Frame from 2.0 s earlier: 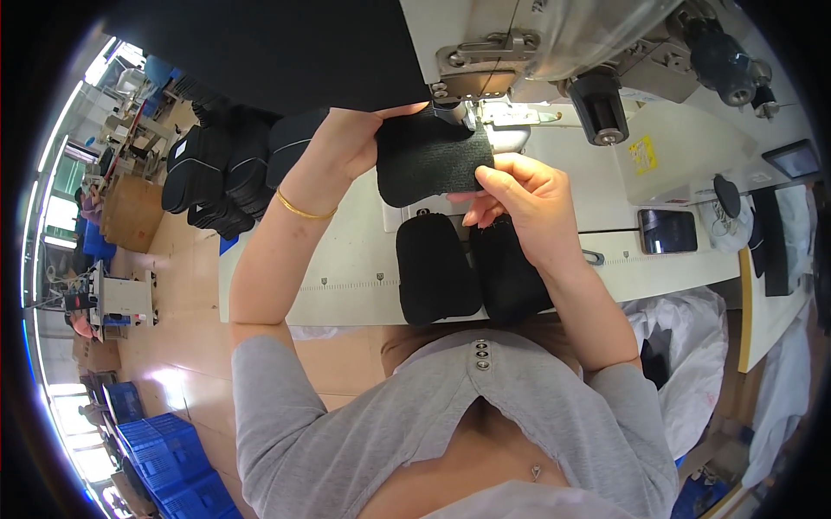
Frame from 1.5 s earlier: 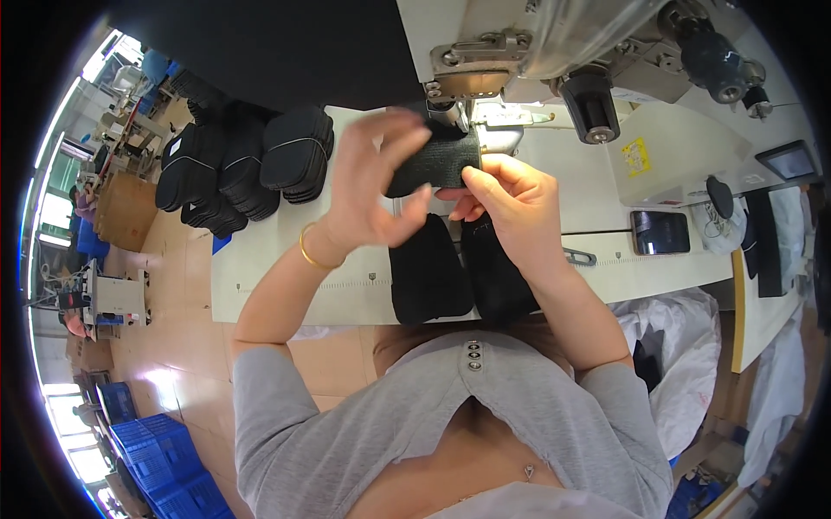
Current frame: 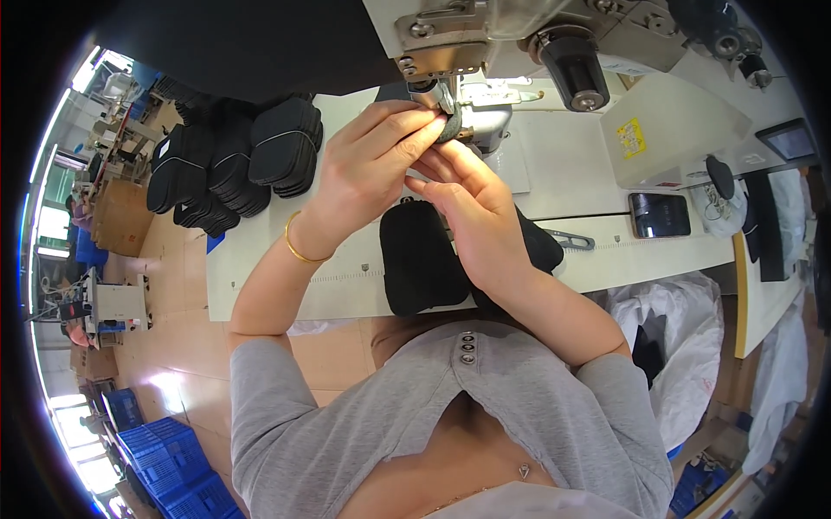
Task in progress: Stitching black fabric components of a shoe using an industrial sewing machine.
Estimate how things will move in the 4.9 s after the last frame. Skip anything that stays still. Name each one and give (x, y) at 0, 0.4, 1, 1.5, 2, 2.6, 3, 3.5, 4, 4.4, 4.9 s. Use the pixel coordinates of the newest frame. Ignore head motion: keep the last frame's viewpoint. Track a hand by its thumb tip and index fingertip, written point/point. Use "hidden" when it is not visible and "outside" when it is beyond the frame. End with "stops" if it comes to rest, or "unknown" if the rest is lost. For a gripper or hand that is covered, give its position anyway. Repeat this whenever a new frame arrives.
black fabric shoe piece: (422, 110) (402, 95) (426, 123) (446, 148) (428, 132) (416, 134) (405, 113) (412, 120) (397, 121) (381, 105) (379, 98)
left hand: (413, 149)/(436, 120) (424, 151)/(438, 114) (427, 147)/(432, 129) (426, 148)/(432, 133) (439, 185)/(452, 153) (442, 186)/(465, 153) (432, 156)/(454, 130) (436, 172)/(453, 146) (435, 188)/(452, 150) (428, 164)/(443, 130) (423, 153)/(436, 123)
right hand: (427, 180)/(416, 127) (430, 178)/(420, 127) (424, 185)/(424, 169) (434, 186)/(445, 205) (462, 183)/(442, 184) (475, 184)/(451, 181) (463, 159)/(437, 158) (459, 166)/(441, 180) (459, 174)/(432, 172) (441, 167)/(415, 141) (431, 165)/(409, 125)

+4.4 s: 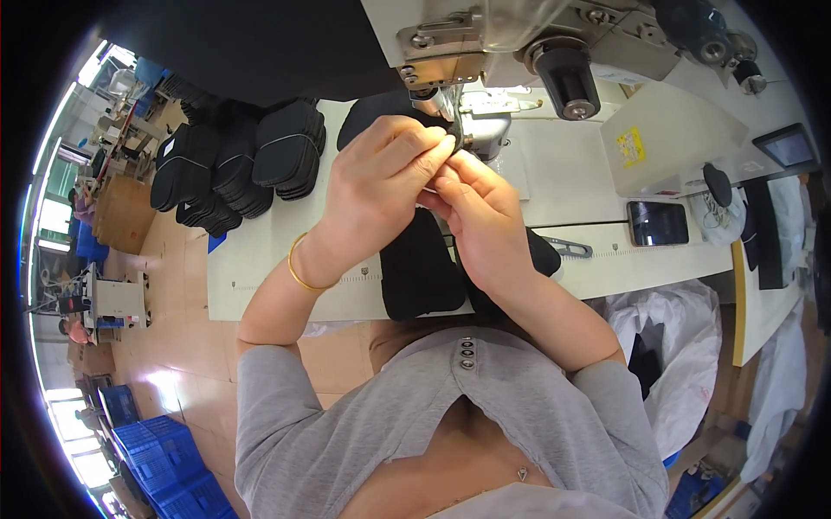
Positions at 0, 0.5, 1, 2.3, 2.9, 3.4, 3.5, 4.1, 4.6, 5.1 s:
black fabric shoe piece: (383, 112) (381, 105) (370, 115) (405, 145) (405, 120) (422, 159) (425, 157) hidden hidden hidden
black fabric shoe piece: (419, 266) (419, 266) (419, 266) (419, 266) (419, 266) (419, 266) (419, 266) (419, 266) (420, 265) (395, 241)
black fabric lining piece: (536, 256) (536, 256) (536, 256) (536, 256) (536, 256) (536, 256) (536, 256) (488, 249) (482, 246) (481, 255)
left hand: (427, 171)/(443, 138) (423, 160)/(436, 131) (435, 160)/(445, 134) (415, 209)/(431, 169) (438, 180)/(452, 144) (375, 141)/(361, 113) (377, 138)/(385, 122) (408, 221)/(374, 193) (426, 253)/(402, 211) (403, 213)/(405, 186)
right hand: (441, 174)/(415, 148) (431, 171)/(410, 132) (440, 170)/(414, 146) (433, 188)/(447, 213) (457, 166)/(438, 168) (469, 176)/(455, 163) (488, 191)/(488, 174) (493, 259)/(518, 222) (515, 233)/(522, 224) (480, 228)/(466, 224)

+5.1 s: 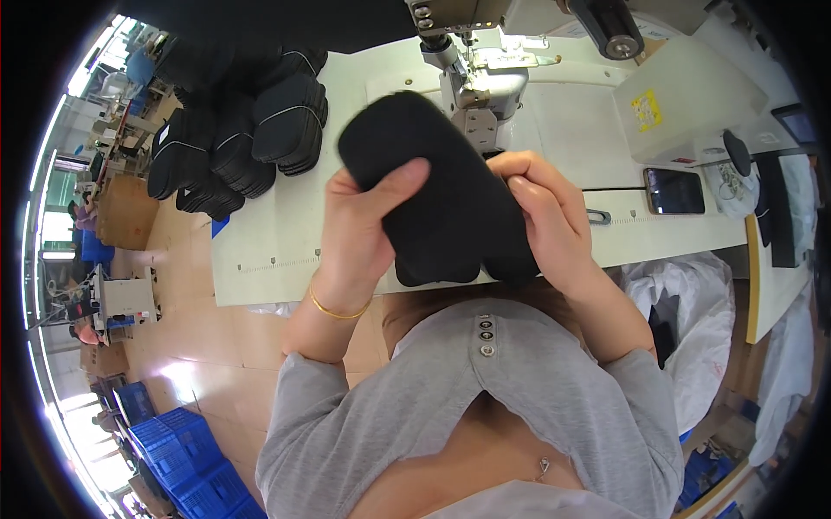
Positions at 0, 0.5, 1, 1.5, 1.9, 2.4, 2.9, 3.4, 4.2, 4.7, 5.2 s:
black fabric shoe piece: (428, 182) (404, 172) (408, 131) (424, 103) (428, 98) (429, 76) (420, 72) (413, 58) (388, 61) (461, 104) (446, 88)
black fabric lining piece: (509, 214) (409, 107) hidden hidden hidden hidden hidden hidden hidden hidden hidden
left hand: (418, 174)/(419, 146) (378, 160)/(368, 130) (399, 101)/(389, 76) (413, 56)/(408, 48) (412, 79)/(403, 52) (436, 131)/(456, 103) (426, 133)/(453, 102) (423, 118)/(447, 85) (442, 113)/(442, 94) (444, 98)/(450, 86) (444, 151)/(464, 108)
right hand: (502, 188)/(487, 184) (489, 209)/(495, 203) (489, 165)/(477, 163) (481, 116)/(471, 139) (473, 116)/(460, 136) (463, 160)/(440, 117) (460, 145)/(428, 118) (447, 125)/(421, 93) (446, 133)/(428, 108) (440, 152)/(450, 166) (482, 139)/(454, 138)

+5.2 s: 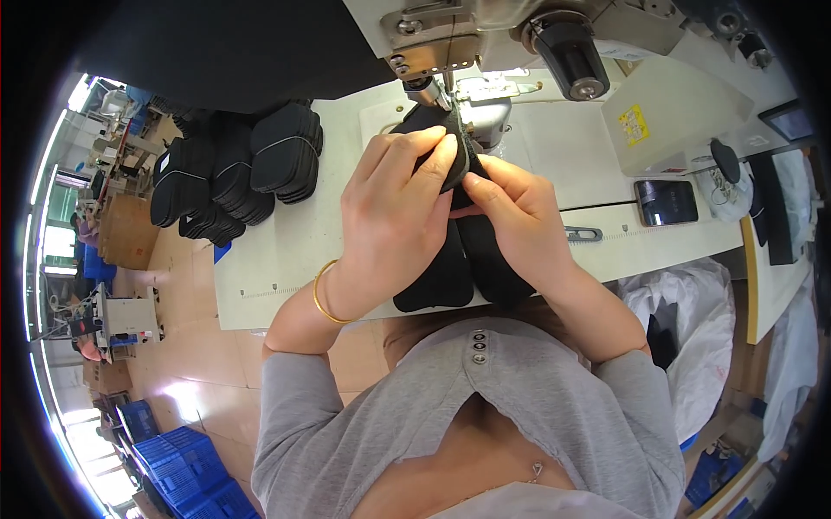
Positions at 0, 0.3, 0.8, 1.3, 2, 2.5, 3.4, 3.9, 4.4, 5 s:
black fabric shoe piece: (428, 127) (418, 132) (409, 133) (385, 109) (391, 121) (377, 108) (353, 112) (403, 106) (392, 105) (408, 129)
left hand: (432, 184)/(449, 143) (435, 189)/(455, 151) (435, 181)/(461, 146) (432, 151)/(448, 124) (426, 172)/(443, 142) (416, 166)/(436, 128) (429, 152)/(443, 119) (403, 163)/(422, 123) (406, 170)/(431, 124) (426, 197)/(457, 162)
right hand: (467, 171)/(441, 170) (475, 178)/(448, 174) (477, 174)/(450, 169) (462, 151)/(434, 150) (451, 166)/(422, 162) (443, 159)/(411, 134) (442, 151)/(412, 126) (428, 155)/(408, 157) (419, 161)/(404, 173) (456, 160)/(442, 170)

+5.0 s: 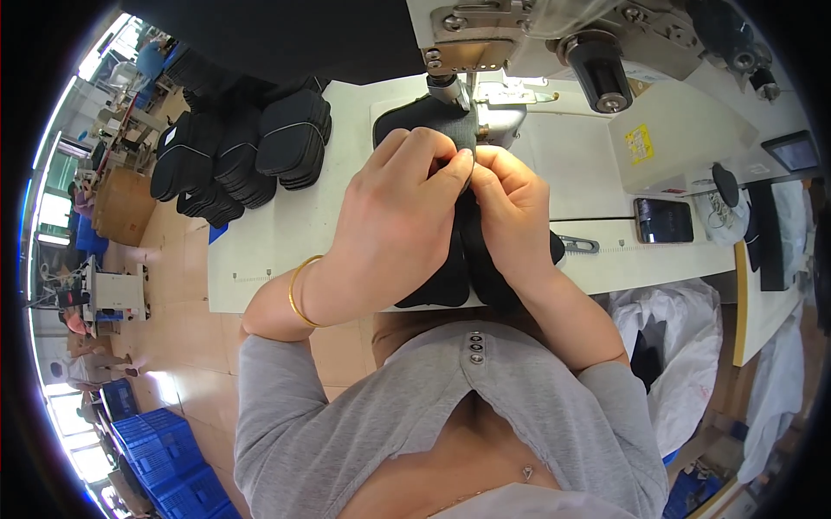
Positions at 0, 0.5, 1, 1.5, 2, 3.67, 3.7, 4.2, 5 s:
black fabric shoe piece: (423, 123) (417, 105) (442, 143) hidden hidden hidden hidden hidden hidden
black fabric shoe piece: (444, 279) (444, 279) (444, 279) (420, 257) (401, 224) (421, 140) (421, 137) (425, 129) (433, 109)
black fabric lining piece: (487, 270) (487, 270) (487, 270) (467, 252) (493, 197) hidden hidden hidden hidden
left hand: (434, 191)/(469, 159) (448, 174)/(461, 137) (416, 109)/(421, 103) (441, 229)/(406, 187) (424, 198)/(425, 178) (413, 92)/(408, 89) (414, 89)/(409, 85) (419, 83)/(409, 78) (433, 163)/(455, 140)
right hand: (466, 158)/(451, 167) (469, 147)/(451, 142) (508, 236)/(532, 190) (512, 234)/(526, 201) (567, 207)/(567, 190) (478, 158)/(463, 161) (478, 154)/(463, 158) (474, 149)/(457, 153) (457, 185)/(432, 150)

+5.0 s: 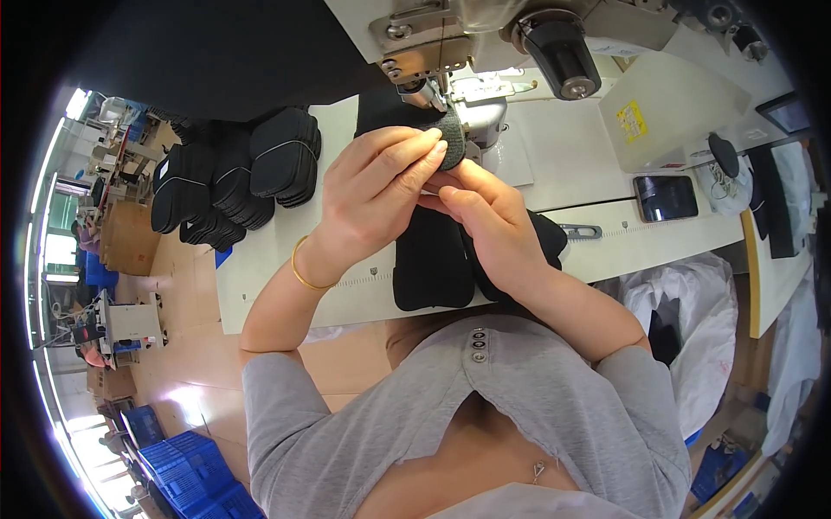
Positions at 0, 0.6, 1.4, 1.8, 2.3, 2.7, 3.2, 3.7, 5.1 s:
black fabric shoe piece: (405, 119) (398, 109) (377, 99) (405, 114) (440, 136) (429, 131) (424, 123) (411, 138) (393, 120)
left hand: (419, 170)/(437, 144) (406, 161)/(429, 134) (423, 150)/(431, 113) (421, 148)/(429, 121) (422, 138)/(430, 121) (418, 147)/(425, 131) (434, 179)/(443, 147) (438, 190)/(455, 159) (433, 170)/(445, 143)
right hand: (445, 189)/(417, 157) (425, 188)/(404, 136) (424, 180)/(411, 123) (426, 184)/(414, 145) (438, 187)/(451, 207) (449, 182)/(435, 189) (458, 177)/(435, 176) (467, 185)/(443, 181) (454, 158)/(433, 166)

